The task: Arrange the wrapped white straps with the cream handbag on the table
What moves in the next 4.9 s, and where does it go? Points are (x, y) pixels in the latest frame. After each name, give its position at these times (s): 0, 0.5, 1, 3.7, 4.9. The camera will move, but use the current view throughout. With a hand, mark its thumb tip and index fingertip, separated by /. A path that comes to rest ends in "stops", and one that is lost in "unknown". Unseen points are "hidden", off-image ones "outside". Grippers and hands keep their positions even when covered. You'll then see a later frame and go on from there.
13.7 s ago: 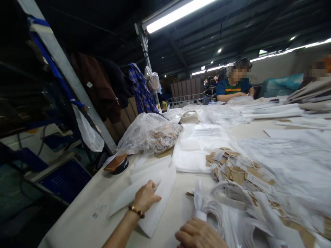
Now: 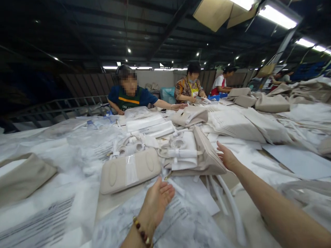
cream handbag: (203, 153) (204, 160) (207, 160) hidden hidden
wrapped white strap bundle: (182, 149) (186, 154) (191, 153) hidden hidden
left hand: (161, 177)/(166, 182) (174, 167)/(179, 168) (182, 161)/(179, 159) unknown
right hand: (217, 142)/(214, 147) (202, 145)/(203, 147) (210, 147)/(205, 149) unknown

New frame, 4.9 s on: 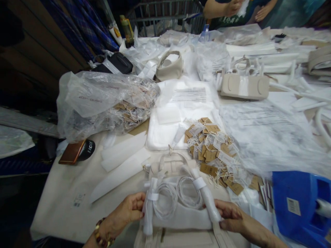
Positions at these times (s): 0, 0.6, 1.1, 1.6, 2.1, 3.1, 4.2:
cream handbag: (178, 214) (179, 211) (179, 207) (178, 207) (178, 205) (178, 214) (182, 211)
thin white foam tube: hidden hidden (209, 183) (212, 184) (223, 176) (214, 190) (214, 190)
left hand: (145, 222)/(152, 208) (156, 225)/(160, 219) (157, 222)/(160, 219) (157, 222)/(160, 218) (157, 223)/(159, 218) (148, 213)/(148, 225) (158, 226)/(164, 217)
right hand: (223, 230)/(203, 211) (198, 191)/(198, 190) (212, 186)/(207, 185) (213, 187)/(210, 186) (245, 197)/(247, 194) (214, 224)/(208, 231) (220, 222)/(218, 232)

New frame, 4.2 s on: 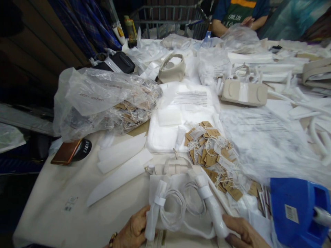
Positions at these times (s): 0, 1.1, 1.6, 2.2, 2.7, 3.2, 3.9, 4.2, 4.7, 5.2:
cream handbag: (182, 217) (183, 220) (184, 219) (186, 219) (185, 220) (185, 221) (180, 226) (178, 225) (181, 227) (180, 231)
wrapped white strap bundle: (184, 205) (182, 202) (182, 203) (183, 204) (184, 203) (183, 204) (181, 186) (179, 185) (179, 182) (180, 191)
left hand: (157, 233)/(163, 224) (149, 220)/(154, 224) (148, 232)/(153, 245) (144, 236)/(155, 245) (150, 238)/outside outside/(152, 236) (156, 221)/(154, 214) (157, 218)/(154, 212) (157, 216)/(152, 207) (156, 220)/(151, 211)
right hand: (222, 230)/(220, 240) (207, 191)/(208, 194) (210, 194)/(209, 188) (216, 228)/(217, 234) (221, 222)/(223, 236) outside/(219, 228) (204, 214)/(205, 209) (203, 210)/(206, 205) (203, 211)/(207, 206) (202, 212)/(208, 203)

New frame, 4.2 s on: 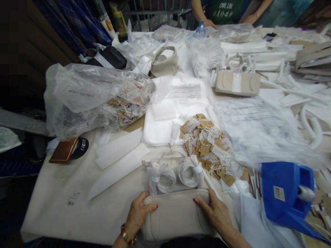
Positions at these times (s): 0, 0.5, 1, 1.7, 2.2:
cream handbag: (176, 211) (178, 212) (177, 217) (179, 212) (179, 202)
wrapped white strap bundle: (176, 176) (176, 173) (176, 181) (176, 177) (173, 168)
left hand: (155, 206)/(153, 202) (156, 204)/(151, 197) (155, 207)/(150, 200) (166, 180)/(168, 171) (179, 161)/(180, 158)

